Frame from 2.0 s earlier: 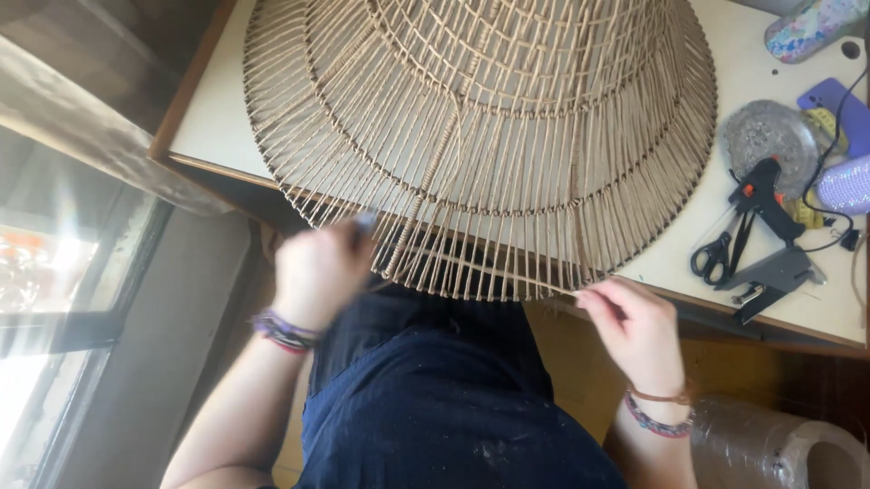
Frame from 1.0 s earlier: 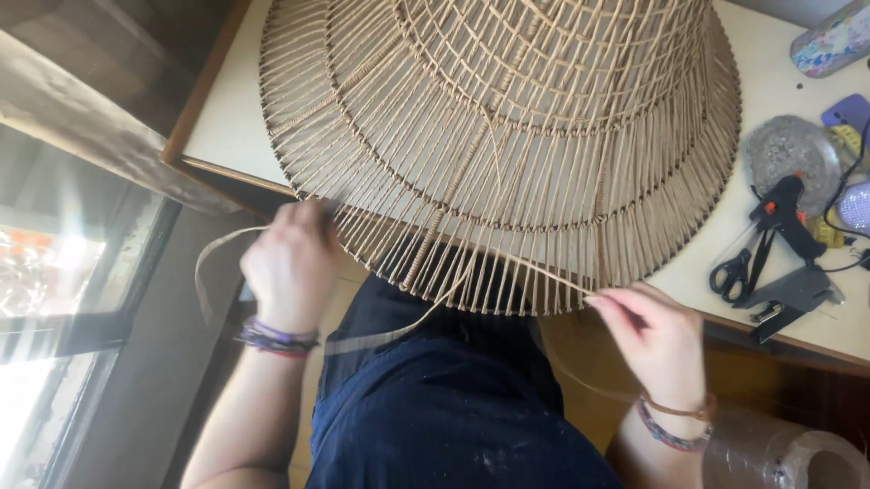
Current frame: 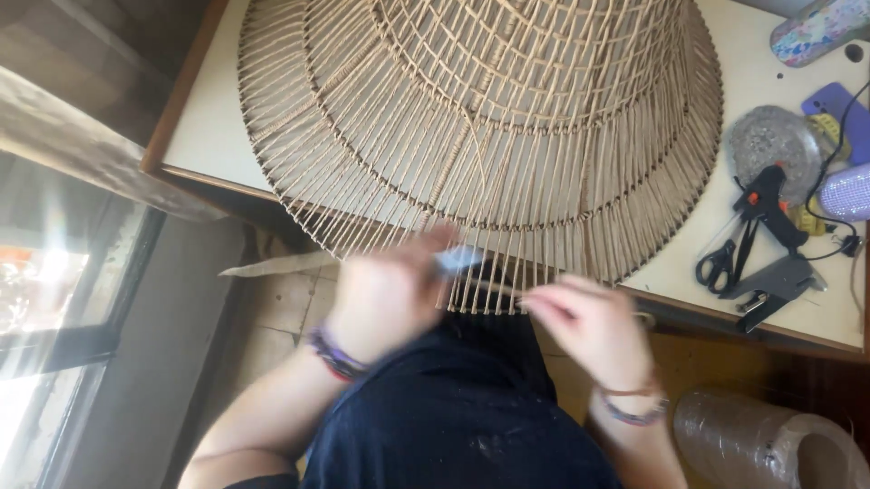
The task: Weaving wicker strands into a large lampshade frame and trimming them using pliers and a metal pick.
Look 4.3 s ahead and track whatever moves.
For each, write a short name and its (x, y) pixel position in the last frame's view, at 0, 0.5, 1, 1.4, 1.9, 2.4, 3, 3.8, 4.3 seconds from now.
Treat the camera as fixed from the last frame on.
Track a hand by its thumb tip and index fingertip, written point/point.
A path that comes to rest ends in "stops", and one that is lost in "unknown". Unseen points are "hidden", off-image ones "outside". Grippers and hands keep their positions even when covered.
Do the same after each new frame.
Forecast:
yellow and black needle-nose pliers: (451, 262) (486, 295) (494, 307) (502, 305) (497, 319) (508, 303) (424, 243) (611, 285) (609, 263)
black-handled scissors: (720, 259) (720, 259) (720, 259) (720, 259) (720, 259) (720, 259) (720, 259) (720, 259) (702, 254)
long tan wicker strand: (500, 288) (513, 294) (524, 305) (532, 302) (533, 305) (538, 303) (545, 268) (681, 297) (682, 275)
left hand: (443, 274)/(448, 241) (498, 303)/(496, 277) (495, 316)/(498, 303) (505, 311)/(514, 286) (513, 329)/(528, 295) (522, 318)/(507, 300) (422, 263)/(420, 241) (633, 297)/(623, 293) (636, 277)/(635, 281)
right hand: (528, 301)/(529, 301) (516, 304)/(514, 302) (534, 307)/(533, 303) (533, 305)/(531, 303) (545, 308)/(541, 302) (533, 313)/(535, 311) (644, 310)/(641, 310) (735, 299)/(732, 295) (692, 265)/(710, 273)

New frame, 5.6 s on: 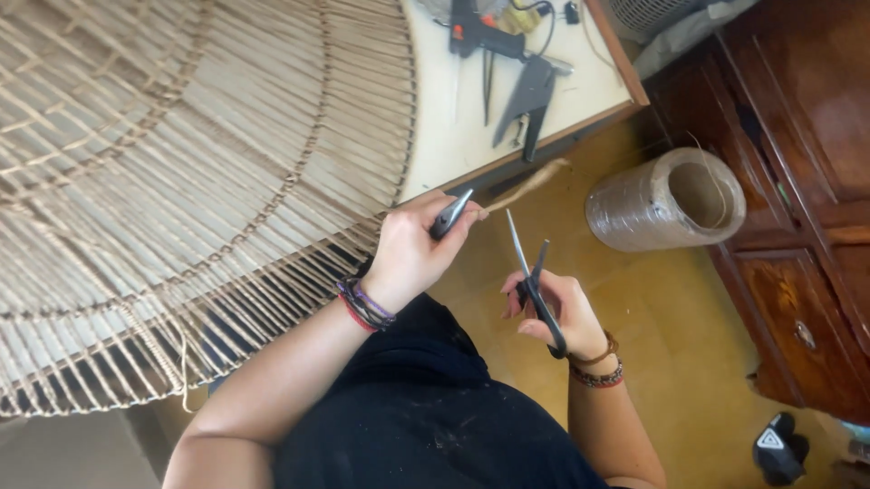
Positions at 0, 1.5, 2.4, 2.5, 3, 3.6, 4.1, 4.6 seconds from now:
yellow and black needle-nose pliers: (447, 217) (330, 270) (265, 258) (241, 266) (178, 297) (168, 297) (294, 268) (208, 296)
black-handled scissors: (534, 288) (451, 137) stops
long tan wicker strand: (517, 193) (351, 213) outside outside (30, 273) (53, 270) (211, 240) (94, 284)
left hand: (477, 214)/(479, 214) (346, 223)/(363, 227) outside outside (27, 274)/(13, 275) (6, 278)/outside outside/(10, 277) (54, 300)/(50, 315)
right hand: (513, 334)/(503, 287) (424, 170)/(420, 160) (285, 323)/(260, 306) (275, 314)/(238, 308) (219, 341)/(175, 329) (209, 338)/(168, 328) (318, 295)/(303, 265) (251, 332)/(210, 328)

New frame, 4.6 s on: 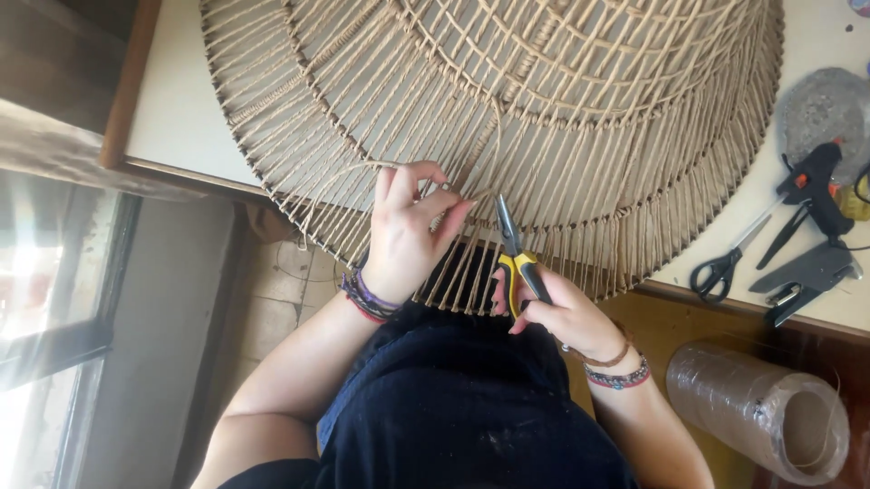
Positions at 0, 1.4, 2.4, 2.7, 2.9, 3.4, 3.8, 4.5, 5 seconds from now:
yellow and black needle-nose pliers: (515, 258) (544, 263) (615, 251) (627, 254) (600, 277) (540, 286) (508, 271) (487, 237) (505, 272)
long tan wicker strand: (473, 198) (511, 200) (536, 221) (549, 224) (535, 229) (456, 247) (444, 235) (410, 188) (425, 210)
large woven wicker lampshade: (495, 111) (495, 111) (495, 111) (507, 111) (512, 114) (456, 119) (440, 101) stops
left hand: (468, 200)/(453, 207) (513, 202)/(500, 212) (503, 218)/(467, 149) (489, 229)/(462, 160) (484, 232)/(466, 164) (370, 244)/(350, 159) (432, 253)/(445, 248) (404, 196)/(375, 188) (428, 220)/(419, 219)
right hand: (527, 310)/(497, 283) (560, 319)/(523, 292) (608, 282)/(625, 247) (618, 287)/(629, 251) (595, 310)/(604, 284) (547, 318)/(548, 292) (519, 306)/(498, 294) (508, 277)/(494, 252) (513, 311)/(488, 287)

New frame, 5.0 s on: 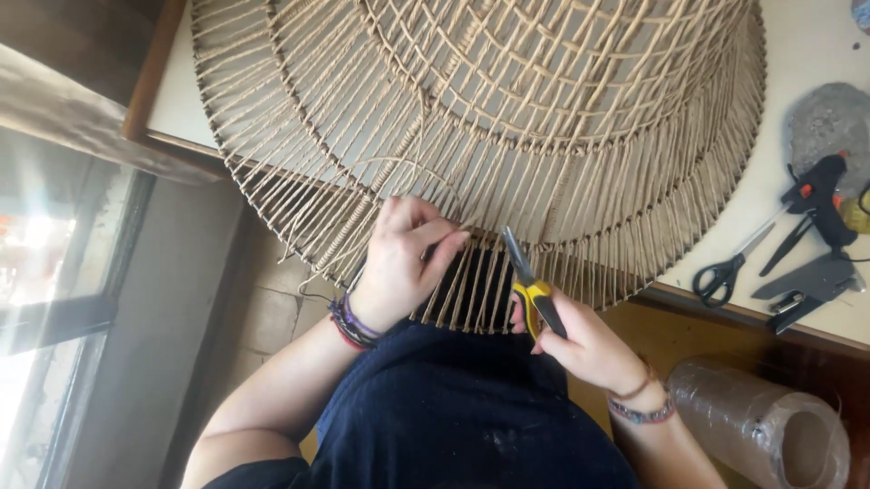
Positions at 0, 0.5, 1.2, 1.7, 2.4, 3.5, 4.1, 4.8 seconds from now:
yellow and black needle-nose pliers: (530, 287) (546, 256) (533, 272) (625, 288) (558, 253) (598, 250) (726, 275) (574, 280)
long tan wicker strand: (462, 225) (479, 214) (489, 214) (531, 208) (525, 208) (567, 205) (608, 188) (562, 198)
large woven wicker lampshade: (484, 125) (493, 122) (495, 124) (500, 122) (515, 124) (532, 119) (531, 121) (505, 125)
left hand: (466, 235)/(455, 234) (489, 250)/(450, 208) (495, 216)/(484, 222) (496, 248)/(478, 236) (531, 211)/(510, 219) (577, 205)/(553, 212) (579, 278)/(573, 265) (598, 296)/(611, 250)
right hand: (536, 325)/(512, 300) (552, 290)/(552, 270) (544, 322)/(514, 289) (619, 325)/(614, 302) (576, 298)/(541, 276) (616, 289)/(585, 263) (694, 300)/(708, 281) (566, 337)/(598, 266)

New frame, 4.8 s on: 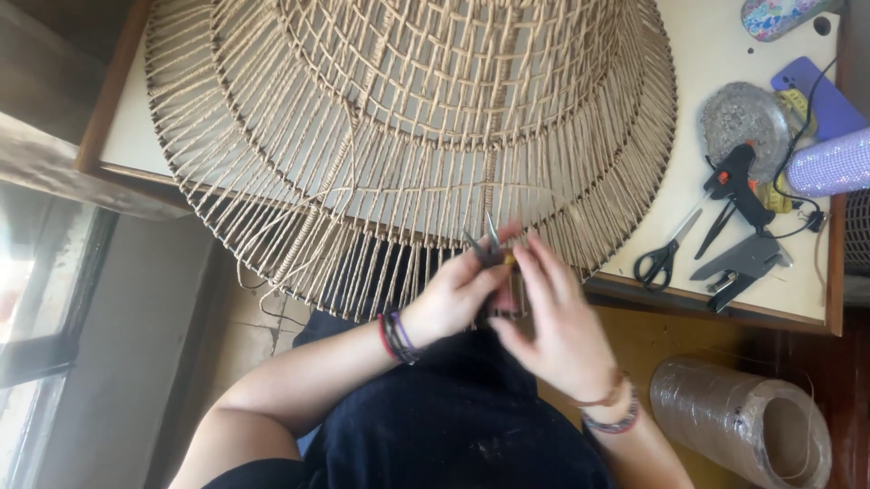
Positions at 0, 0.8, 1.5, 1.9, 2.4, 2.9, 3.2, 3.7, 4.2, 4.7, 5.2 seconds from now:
yellow and black needle-nose pliers: (498, 261) (426, 259) (414, 256) (415, 257) (413, 300) (410, 290) (389, 259) (411, 268) (408, 262) (409, 256) (409, 254)
long tan wicker strand: (476, 186) (481, 188) (480, 183) (535, 161) (525, 173) (522, 176) (510, 178) (524, 177) (550, 163) (517, 165) (485, 181)
left hand: (516, 271)/(527, 230) (440, 257)/(429, 254) (433, 256)/(428, 254) (432, 257)/(426, 256) (431, 316)/(461, 264) (438, 303)/(459, 282) (419, 265)/(434, 256) (415, 270)/(429, 260) (407, 260)/(413, 262) (407, 253)/(412, 257) (411, 248)/(418, 250)
right hand: (499, 317)/(516, 245) (520, 200)/(541, 198) (512, 193)/(521, 192) (611, 183)/(587, 196) (658, 194)/(641, 204) (643, 212)/(632, 222) (618, 215)/(599, 219) (606, 183)/(609, 183) (772, 158)/(745, 180) (604, 167)/(599, 194) (503, 185)/(510, 195)

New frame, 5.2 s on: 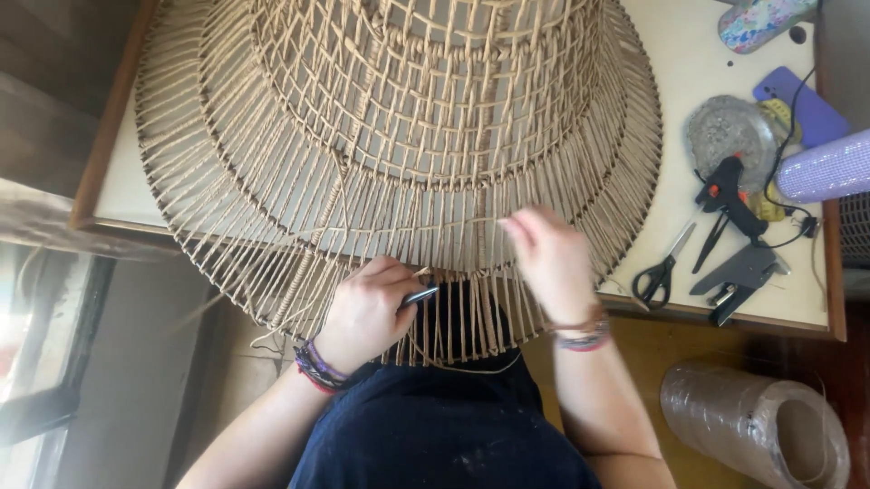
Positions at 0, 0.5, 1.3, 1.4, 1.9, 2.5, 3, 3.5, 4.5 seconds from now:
long tan wicker strand: (483, 221) (544, 209) (545, 214) (515, 212) (492, 211) (533, 213) (486, 213) (496, 212) (524, 192)
right hand: (501, 221)/(508, 230) (729, 212)/(710, 216) (722, 222)/(697, 227) (589, 206)/(595, 215) (496, 226)/(504, 233) (700, 215)/(684, 226) (522, 213)/(529, 212) (530, 211)/(531, 211) (625, 200)/(626, 204)

